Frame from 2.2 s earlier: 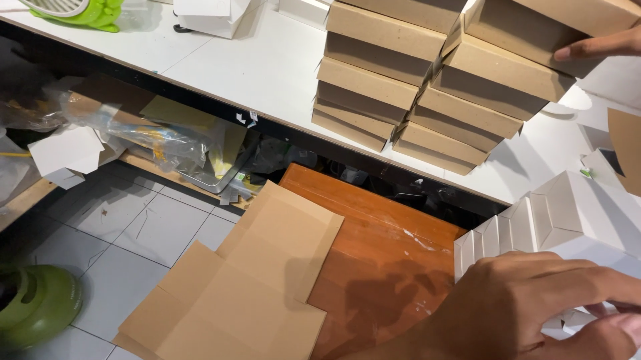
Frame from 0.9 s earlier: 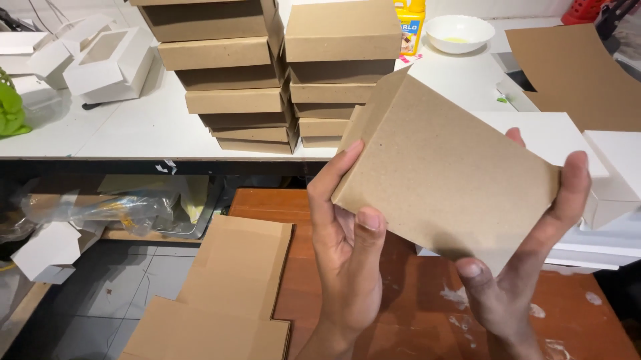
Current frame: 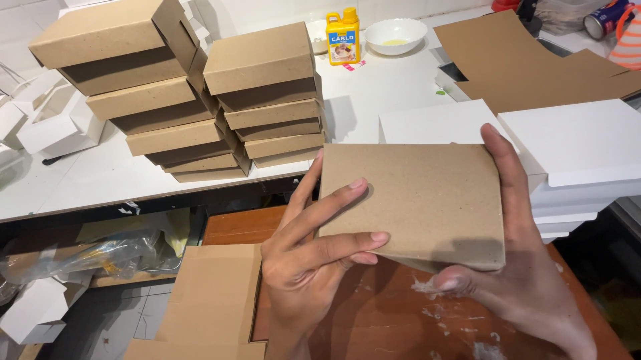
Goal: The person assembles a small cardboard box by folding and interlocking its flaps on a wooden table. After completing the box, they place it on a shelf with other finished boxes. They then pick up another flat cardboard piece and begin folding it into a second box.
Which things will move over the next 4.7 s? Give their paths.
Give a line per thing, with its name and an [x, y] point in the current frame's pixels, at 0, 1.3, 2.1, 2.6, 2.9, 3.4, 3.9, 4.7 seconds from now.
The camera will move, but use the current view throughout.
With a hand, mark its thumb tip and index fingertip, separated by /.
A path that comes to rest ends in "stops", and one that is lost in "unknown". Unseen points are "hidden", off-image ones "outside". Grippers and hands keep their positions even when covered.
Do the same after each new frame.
small brown cardboard box: [413, 205] [383, 204] [372, 202] [422, 173] [425, 159] [392, 141] [408, 143] [396, 153]
left hand: [373, 244]/[377, 238] [390, 249]/[391, 253] [405, 266]/[415, 269] [445, 286]/[411, 256] [434, 254]/[421, 255] [393, 237]/[389, 239] [409, 237]/[403, 238] [393, 241]/[388, 250]
right hand: [433, 273]/[487, 127] [397, 257]/[448, 156] [400, 232]/[441, 172] [460, 205]/[478, 184] [406, 231]/[499, 201] [448, 257]/[545, 153] [462, 221]/[479, 152] [454, 234]/[437, 153]

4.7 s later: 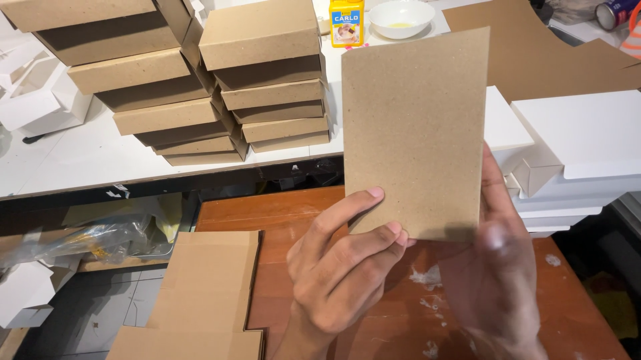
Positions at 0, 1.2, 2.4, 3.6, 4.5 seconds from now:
small brown cardboard box: [416, 135] [414, 147] [428, 165] [412, 189] [406, 176]
left hand: [408, 232]/[402, 241] [416, 242]/[412, 252] [415, 226]/[417, 223] [416, 256]/[411, 256] [425, 263]/[421, 265]
right hand: [487, 226]/[457, 138] [442, 218]/[445, 156] [427, 238]/[456, 180] [490, 203]/[448, 153] [467, 207]/[459, 149]

